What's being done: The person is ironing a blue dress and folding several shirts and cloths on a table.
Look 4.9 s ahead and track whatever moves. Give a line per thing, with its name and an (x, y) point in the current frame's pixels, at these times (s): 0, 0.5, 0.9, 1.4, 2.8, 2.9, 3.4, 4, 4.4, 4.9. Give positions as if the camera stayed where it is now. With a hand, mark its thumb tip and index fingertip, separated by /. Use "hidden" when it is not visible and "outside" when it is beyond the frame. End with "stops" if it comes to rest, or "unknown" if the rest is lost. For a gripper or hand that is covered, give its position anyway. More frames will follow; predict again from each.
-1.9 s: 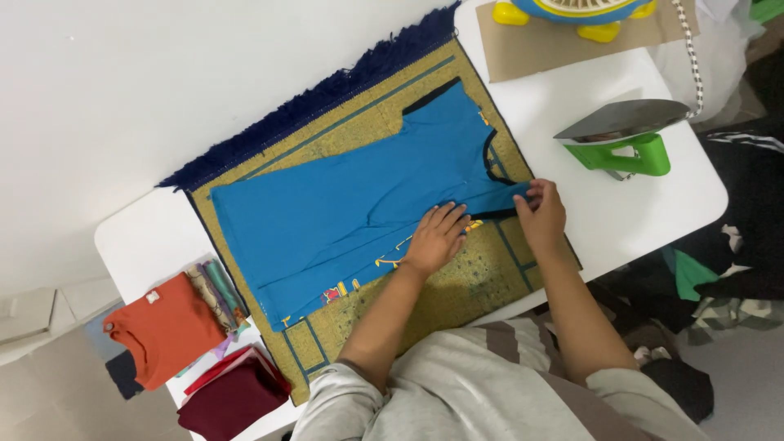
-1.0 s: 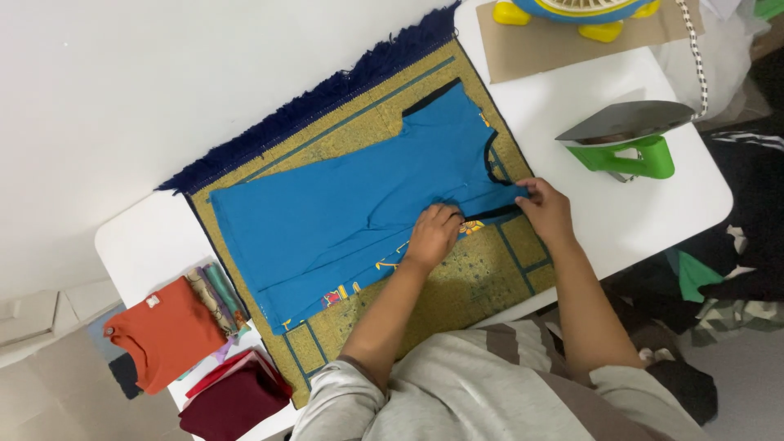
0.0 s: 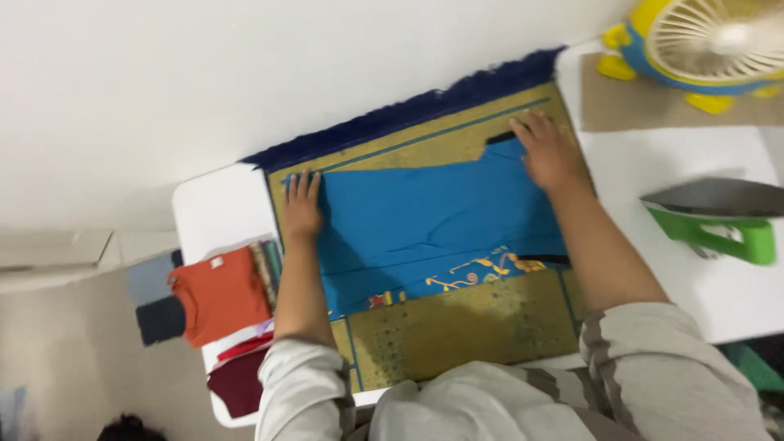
blue printed dress with black trim: (431, 225) (428, 235) (443, 258) (439, 260) (441, 255) (443, 254) (467, 252) (478, 251) (470, 247) (461, 254)
left hand: (311, 203)/(317, 172) (297, 211)/(301, 203) (306, 289)/(311, 283) (315, 307)/(319, 296) (440, 262)/(440, 240) (493, 278)/(501, 256) (548, 299)/(562, 277) (559, 224)/(565, 210) (563, 193)/(562, 178) (520, 187)/(523, 170)
right hand: (523, 157)/(514, 121) (528, 174)/(532, 166) (562, 235)/(554, 226) (566, 240)/(553, 229) (606, 262)/(611, 253) (593, 272)/(606, 261) (567, 293)/(576, 274) (580, 246)/(600, 227) (552, 229)/(572, 210) (562, 210)/(582, 192)

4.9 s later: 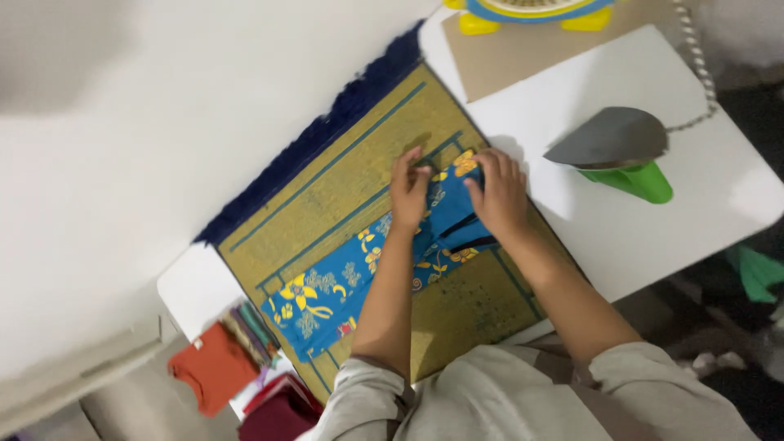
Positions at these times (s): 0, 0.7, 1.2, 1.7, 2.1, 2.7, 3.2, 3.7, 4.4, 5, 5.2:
blue printed dress with black trim: (380, 260) (400, 249) (395, 266) (392, 270) (388, 275) (406, 265) (414, 262) (411, 263) (411, 263) (412, 249) (413, 262)
left hand: (423, 172)/(419, 154) (268, 295)/(262, 292) (297, 340)/(283, 336) (287, 359)/(280, 356) (278, 373)/(274, 370) (279, 326)/(276, 321) (286, 316)/(271, 309) (306, 303)/(285, 290) (314, 308)/(278, 302) (314, 307)/(293, 307) (321, 308)/(292, 295)
right hand: (465, 183)/(477, 159) (475, 145)/(478, 137) (409, 249)/(401, 241) (386, 278)/(379, 274) (385, 278)/(381, 276) (389, 274)/(390, 270) (392, 264)/(392, 259) (354, 303)/(333, 281) (418, 261)/(413, 225) (451, 330)/(435, 302) (459, 317)/(447, 289)

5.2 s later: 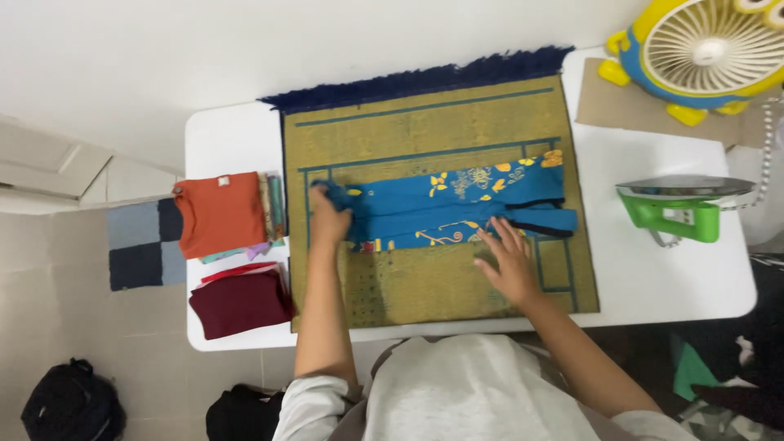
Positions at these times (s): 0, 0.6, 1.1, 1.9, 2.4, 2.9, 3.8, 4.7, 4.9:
blue printed dress with black trim: (448, 208) (485, 206) (456, 206) (441, 206) (433, 204) stops
left hand: (349, 210)/(328, 187) (432, 223)/(420, 206) (301, 229)/(313, 216) (317, 237)/(327, 220) (301, 201)/(297, 196) (310, 224)/(304, 224) (312, 204)/(297, 197) (342, 215)/(331, 189) (341, 215)/(331, 189)
right hand: (478, 260)/(480, 231) (465, 211)/(465, 193) (336, 242)/(334, 216) (370, 226)/(363, 204) (356, 234)/(348, 222) (357, 211)/(356, 200) (361, 208)/(361, 202) (368, 231)/(357, 200) (412, 221)/(412, 186)

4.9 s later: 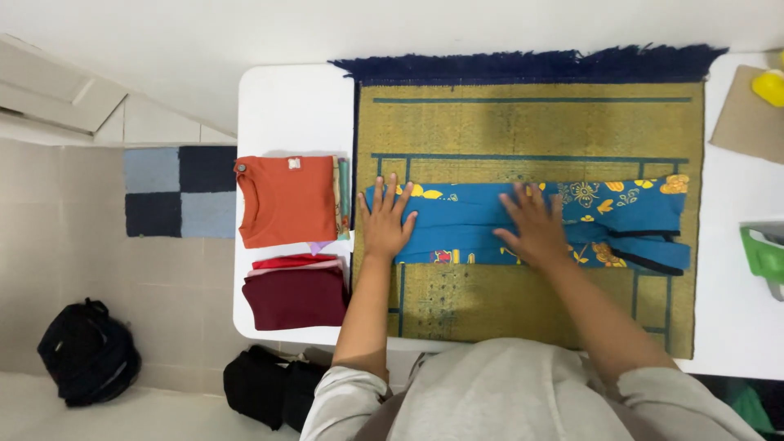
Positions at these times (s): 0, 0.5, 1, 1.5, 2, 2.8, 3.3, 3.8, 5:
blue printed dress with black trim: (527, 224) (527, 228) (564, 229) (556, 233) (555, 229) (641, 233) (633, 228) (634, 232) (626, 229)
left hand: (415, 213)/(410, 183) (397, 211)/(358, 188) (477, 220)/(456, 189) (455, 234)/(442, 199) (451, 233)/(434, 199) (651, 258)/(652, 218) (608, 247)/(593, 207) (610, 246)/(592, 206) (654, 318)/(659, 287)
right hand: (494, 235)/(501, 196) (523, 253)/(539, 218) (488, 211)/(484, 197) (468, 220)/(482, 185) (466, 239)/(482, 197) (666, 223)/(661, 214) (676, 220)/(704, 196) (631, 227)/(655, 189) (698, 278)/(706, 256)

